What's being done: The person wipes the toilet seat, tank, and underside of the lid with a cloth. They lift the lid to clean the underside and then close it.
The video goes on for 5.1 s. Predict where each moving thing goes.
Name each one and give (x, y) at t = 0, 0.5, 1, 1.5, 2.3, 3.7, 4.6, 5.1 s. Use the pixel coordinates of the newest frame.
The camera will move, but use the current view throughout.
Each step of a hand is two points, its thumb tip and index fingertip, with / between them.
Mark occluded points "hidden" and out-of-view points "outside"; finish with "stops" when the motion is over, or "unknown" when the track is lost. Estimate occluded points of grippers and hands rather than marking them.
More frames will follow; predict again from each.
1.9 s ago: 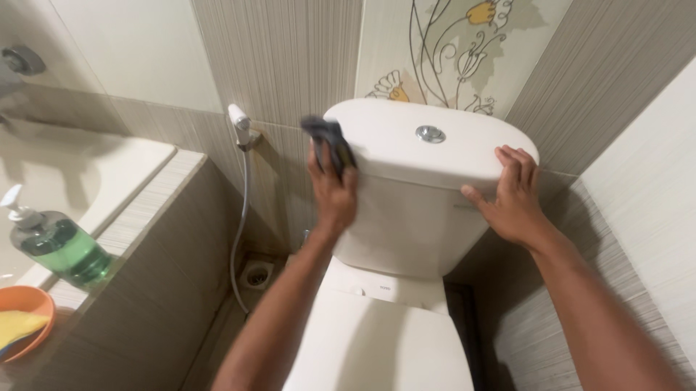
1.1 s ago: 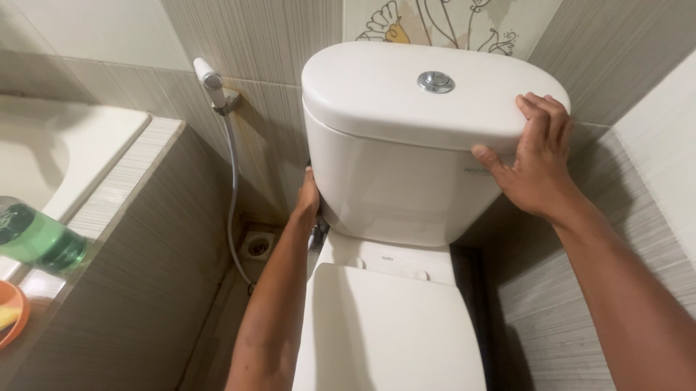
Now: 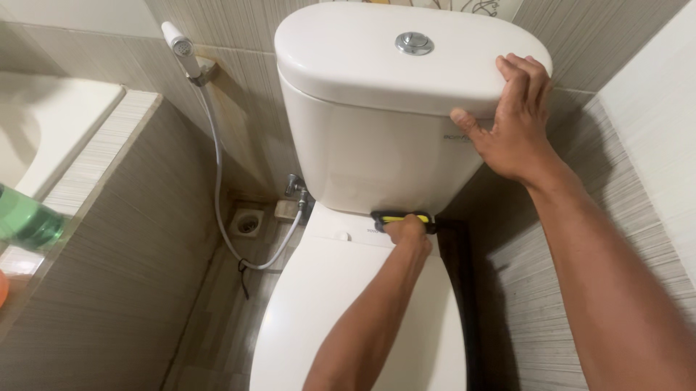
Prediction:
dark gray and yellow cloth: (405, 220) (433, 219) (401, 220) (360, 211) (347, 238) outside (305, 301) (315, 259)
left hand: (411, 217)/(397, 219) (436, 217)/(426, 218) (386, 205)/(381, 205) (346, 195)/(343, 194) (341, 252)/(345, 239) outside (312, 318)/(314, 282) (320, 271)/(320, 241)
right hand: (455, 118)/(501, 62) (454, 118)/(500, 60) (452, 119)/(500, 61) (456, 117)/(503, 62) (451, 214)/(483, 167) (429, 378)/(447, 344) stops

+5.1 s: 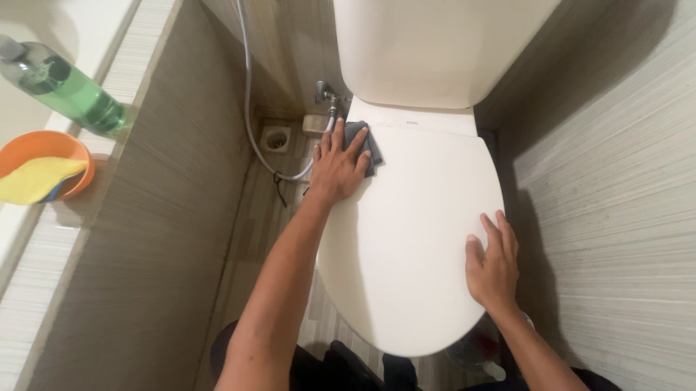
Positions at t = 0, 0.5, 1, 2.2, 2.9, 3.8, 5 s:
dark gray and yellow cloth: (360, 146) (348, 215) (362, 282) (445, 305) (489, 229) (419, 140) (462, 146)
left hand: (367, 155)/(363, 129) (363, 231)/(361, 200) (387, 307)/(376, 259) (369, 243)/(351, 220) (378, 249)/(356, 221) (377, 258)/(355, 231) (382, 256)/(359, 228)
right hand: (469, 241)/(483, 217) (470, 242)/(484, 222) (448, 276)/(453, 255) (417, 324)/(448, 301) (480, 228)/(513, 208) (397, 133)/(412, 135) (460, 147)/(473, 128)

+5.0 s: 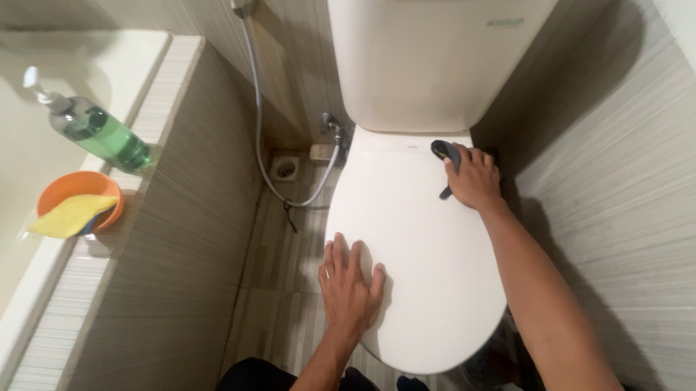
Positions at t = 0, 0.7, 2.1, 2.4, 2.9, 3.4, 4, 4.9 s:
dark gray and yellow cloth: (449, 161) (486, 195) (449, 343) (447, 334) (431, 344) (373, 331) (356, 298) (334, 202)
left hand: (378, 268)/(356, 243) (380, 259)/(357, 236) (352, 304)/(338, 288) (385, 339)/(404, 341) (384, 348)/(397, 329) (365, 340)/(355, 321) (339, 304)/(338, 283) (322, 196)/(322, 185)
right hand: (447, 161)/(458, 143) (480, 199)/(503, 181) (492, 327)/(471, 308) (491, 324)/(477, 320) (502, 321)/(480, 315) (480, 275)/(505, 264) (403, 260)/(410, 231) (346, 192)/(337, 167)

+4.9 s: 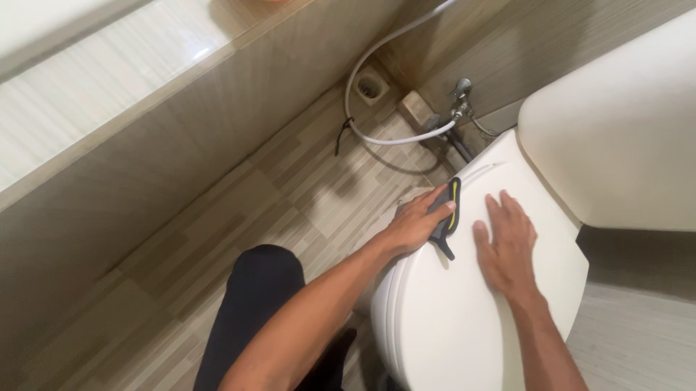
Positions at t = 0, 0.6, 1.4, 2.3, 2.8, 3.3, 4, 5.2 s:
dark gray and yellow cloth: (446, 214) (487, 176) (508, 161) (475, 170) (466, 185) (442, 209) (403, 256) (380, 370)
left hand: (451, 204)/(443, 185) (488, 165)/(484, 157) (510, 150)/(503, 129) (473, 169)/(480, 160) (462, 188)/(464, 171) (444, 214)/(437, 189) (402, 264)/(390, 242) (371, 347)/(374, 347)
right hand: (476, 224)/(489, 195) (480, 228)/(497, 200) (478, 228)/(494, 200) (481, 221)/(497, 192) (482, 219)/(499, 191) (485, 217)/(501, 189) (488, 221)/(504, 201) outside

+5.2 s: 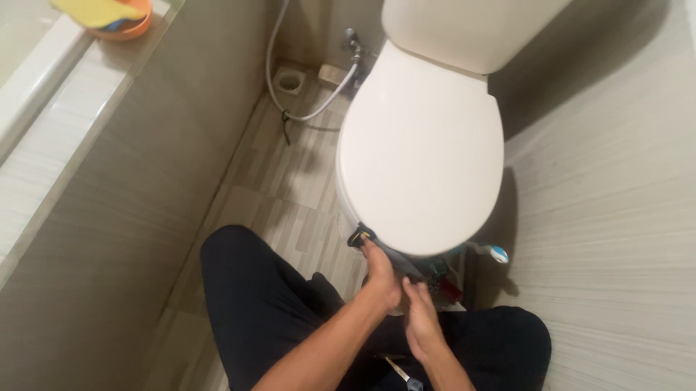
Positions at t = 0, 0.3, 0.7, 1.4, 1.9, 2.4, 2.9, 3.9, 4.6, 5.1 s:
dark gray and yellow cloth: (386, 253) (388, 255) (391, 258) (451, 245) (475, 201) (473, 155) (470, 123) (432, 97) (466, 104) (472, 114)
left hand: (363, 239)/(378, 245) (369, 242)/(395, 241) (369, 212)/(343, 192) (386, 172)/(365, 149) (388, 176)/(363, 153) (382, 181)/(356, 158) (378, 185)/(352, 163) (382, 187)/(357, 162) (381, 189)/(355, 165) (382, 186)/(358, 159)
right hand: (412, 281)/(408, 271) (407, 257)/(406, 259) (419, 251)/(425, 254) (490, 216)/(478, 215) (501, 161)/(484, 172) (493, 117)/(483, 137) (478, 97)/(479, 106) (399, 74)/(411, 78) (450, 89)/(452, 91) (469, 105)/(471, 101)

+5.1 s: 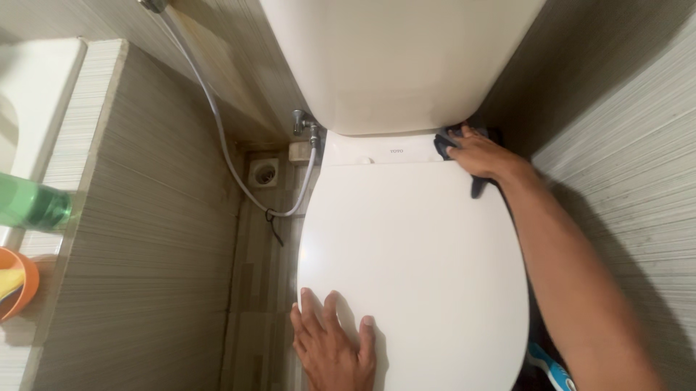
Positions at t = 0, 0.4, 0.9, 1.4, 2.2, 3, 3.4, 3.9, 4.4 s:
dark gray and yellow cloth: (462, 152) (444, 150) (399, 151) (363, 149) (436, 150) (478, 227) (475, 312) (462, 332) (435, 386)
left hand: (367, 319)/(328, 291) (368, 319)/(330, 292) (368, 320)/(330, 292) (364, 316)/(328, 290) (367, 317)/(331, 289) (368, 311)/(330, 286) (360, 308)/(331, 286) outside/(473, 382) outside/(425, 386)
right hand: (452, 147)/(456, 133) (411, 153)/(417, 137) (352, 152)/(364, 145) (325, 160)/(337, 160) (443, 163)/(450, 163) (472, 303)/(486, 261) (451, 377)/(472, 335) (463, 339)/(464, 304) (466, 375)/(476, 357)

